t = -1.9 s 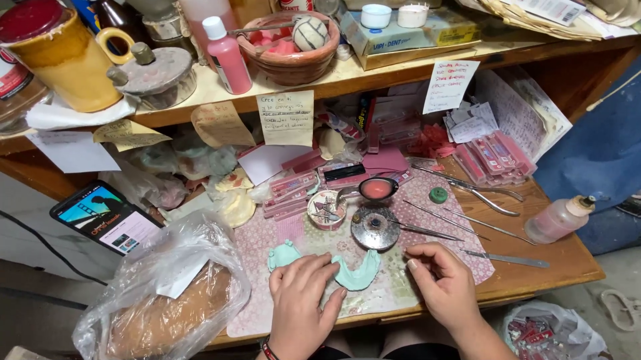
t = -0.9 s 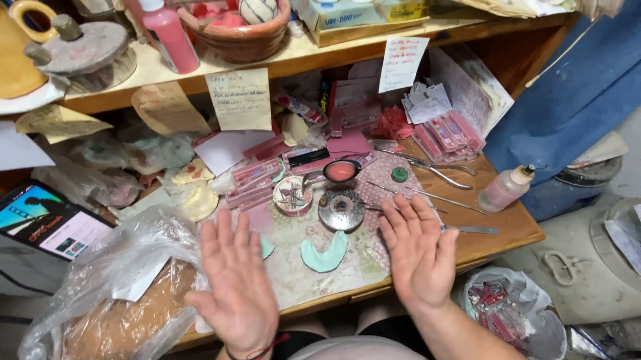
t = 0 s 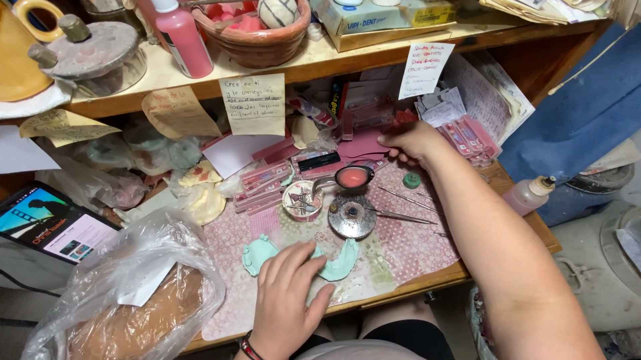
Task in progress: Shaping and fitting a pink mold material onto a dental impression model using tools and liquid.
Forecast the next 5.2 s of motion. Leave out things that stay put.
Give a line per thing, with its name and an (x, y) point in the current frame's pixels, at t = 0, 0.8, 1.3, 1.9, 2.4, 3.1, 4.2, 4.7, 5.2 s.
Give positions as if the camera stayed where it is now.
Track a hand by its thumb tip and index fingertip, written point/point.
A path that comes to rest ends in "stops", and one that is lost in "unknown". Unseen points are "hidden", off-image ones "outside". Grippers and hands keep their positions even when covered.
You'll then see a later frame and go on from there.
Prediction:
pink wax sheet: (365, 144) (379, 258) (363, 256) (362, 214) (365, 206) (366, 209) (354, 233) (347, 221) (361, 216)
mint green U-shaped dental model: (338, 265) (344, 284) (352, 282) stops
left hand: (331, 284)/(324, 261) (358, 299)/(341, 254) (338, 232)/(340, 244) (310, 220)/(318, 160) (313, 222)/(315, 162) (337, 248)/(326, 229) (334, 215)/(326, 231) (326, 213)/(323, 233) (336, 217)/(334, 220)
right hand: (376, 141)/(389, 144) (411, 255)/(410, 246) (378, 243)/(378, 227) (379, 204)/(389, 201) (383, 199)/(392, 198) (384, 202)/(393, 199) (369, 224)/(379, 216) (379, 209)/(386, 205) (402, 208)/(383, 202)

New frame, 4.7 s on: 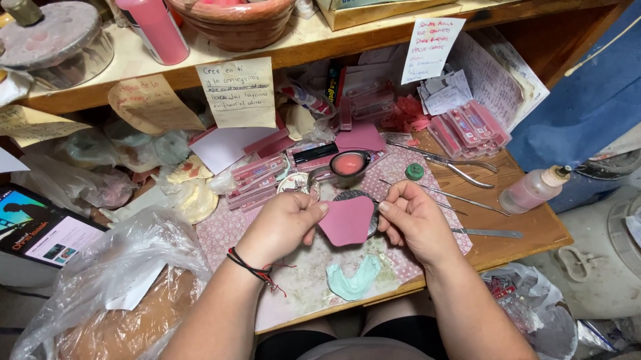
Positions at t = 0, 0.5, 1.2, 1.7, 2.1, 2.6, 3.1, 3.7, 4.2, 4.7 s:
pink wax sheet: (347, 220) (361, 215) (378, 194) (355, 218) (357, 212) (374, 195) (336, 208) (360, 199) (361, 213) (370, 201)
left hand: (323, 211)/(321, 233) (334, 217)/(332, 219) (316, 194)/(307, 190) (316, 193)/(307, 193) (317, 195)/(309, 197) (326, 203)/(310, 220) (318, 209)/(321, 224) (338, 207)/(334, 205) (341, 213)/(334, 218) (326, 198)/(326, 195)
right hand: (380, 205)/(387, 201) (405, 205)/(384, 198) (399, 198)/(409, 191) (375, 222)/(385, 212) (378, 215)/(388, 206) (395, 200)/(406, 195) (381, 204)/(391, 201) (392, 201)/(381, 198) (382, 215)/(383, 205) (388, 206)/(398, 198)

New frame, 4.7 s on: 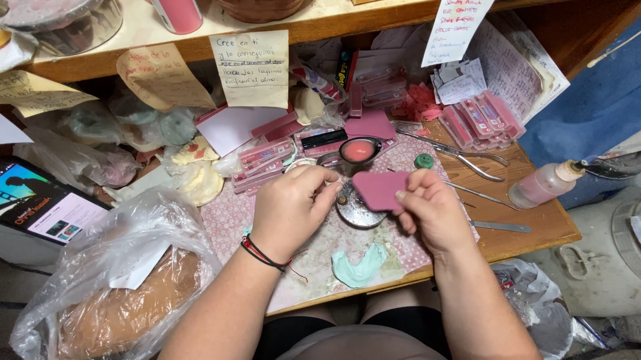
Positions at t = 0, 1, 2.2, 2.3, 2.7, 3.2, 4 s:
pink wax sheet: (380, 190) (360, 212) (374, 199) (384, 189) (381, 188) (388, 180) (359, 208)
left hand: (336, 185)/(336, 182) (340, 206)/(336, 227) (356, 213)/(345, 205) (354, 213)/(350, 195) (334, 185)/(323, 176) (334, 185)/(320, 181) (338, 209)/(334, 230)
right hand: (398, 196)/(408, 188) (377, 217)/(390, 206) (394, 205)/(401, 193) (405, 191)/(415, 184) (403, 193)/(414, 188) (409, 189)/(420, 184) (397, 191)/(405, 192)

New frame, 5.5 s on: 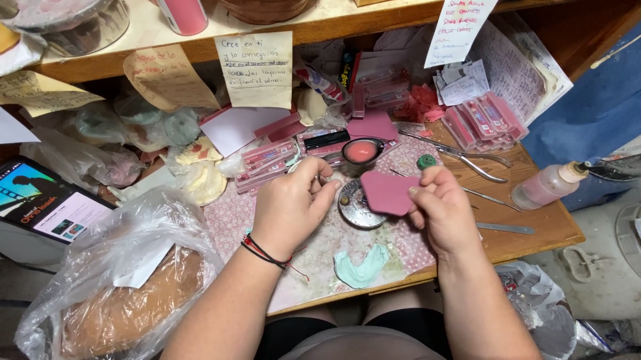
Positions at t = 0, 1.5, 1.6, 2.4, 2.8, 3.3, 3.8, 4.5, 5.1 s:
pink wax sheet: (389, 192) (351, 210) (363, 210) (371, 206) (372, 197) (361, 210) (363, 208) (372, 197) (373, 206)
left hand: (333, 187)/(326, 177) (329, 196)/(325, 217) (338, 197)/(335, 211) (339, 190)/(323, 183) (330, 180)/(313, 179) (343, 196)/(329, 216) (344, 208)/(343, 226) (346, 195)/(341, 195) (328, 186)/(327, 178)
right hand: (411, 191)/(423, 182) (397, 197)/(406, 193) (399, 197)/(405, 195) (394, 208)/(404, 199) (396, 202)/(406, 195) (384, 216)/(394, 205) (398, 193)/(408, 191) (406, 195)/(396, 190) (401, 201)/(410, 190)

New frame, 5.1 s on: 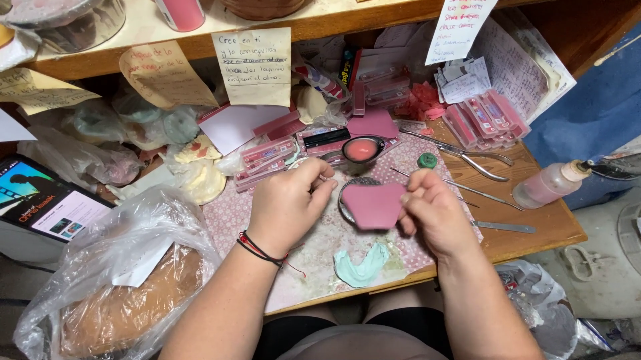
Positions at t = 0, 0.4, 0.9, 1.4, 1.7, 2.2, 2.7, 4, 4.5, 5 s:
pink wax sheet: (373, 205) (376, 199) (368, 210) (354, 214) (347, 206) (374, 204) (364, 210) (353, 207) (362, 201) (370, 204)
left hand: (327, 185)/(326, 177) (329, 185)/(326, 177) (345, 198)/(332, 214) (332, 204)/(332, 224) (326, 194)/(325, 215) (354, 211)/(346, 209) (337, 188)/(321, 185) (337, 204)/(336, 218) (348, 205)/(347, 206) (340, 202)/(344, 199)
right hand: (401, 200)/(410, 189) (405, 197)/(413, 187) (394, 206)/(404, 194) (396, 197)/(406, 190) (396, 196)/(406, 191) (396, 205)/(403, 194) (388, 212)/(397, 203) (399, 189)/(408, 189) (407, 189)/(397, 193) (396, 201)/(403, 187)

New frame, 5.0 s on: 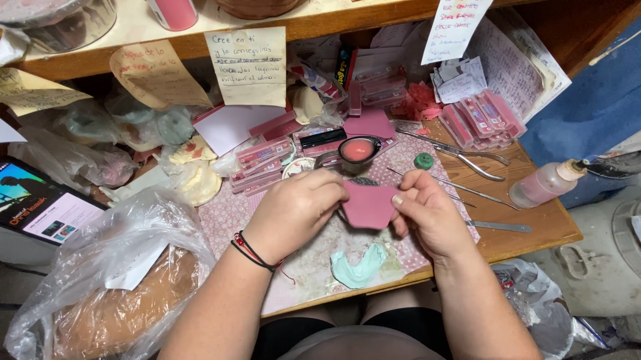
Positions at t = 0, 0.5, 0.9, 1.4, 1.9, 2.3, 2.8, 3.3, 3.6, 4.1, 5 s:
pink wax sheet: (369, 204) (363, 204) (367, 197) (374, 191) (362, 185) (352, 184) (364, 197) (378, 194) (370, 187) (352, 186) (356, 200)
left hand: (338, 202)/(343, 200) (332, 187)/(333, 179) (342, 189)/(345, 182) (354, 198)/(353, 197) (338, 192)/(329, 199) (327, 188)/(323, 190) (333, 191)/(334, 195) (343, 199)/(342, 203) (338, 195)/(334, 197) (323, 184)/(323, 185) (331, 191)/(331, 175)
right hand: (394, 201)/(401, 188) (391, 202)/(400, 190) (391, 200)/(396, 181) (404, 191)/(406, 191) (396, 194)/(393, 192) (381, 202)/(378, 198) (389, 209)/(395, 206) (408, 195)/(416, 194) (401, 194)/(406, 193) (379, 205)/(380, 202) (385, 196)/(393, 186)

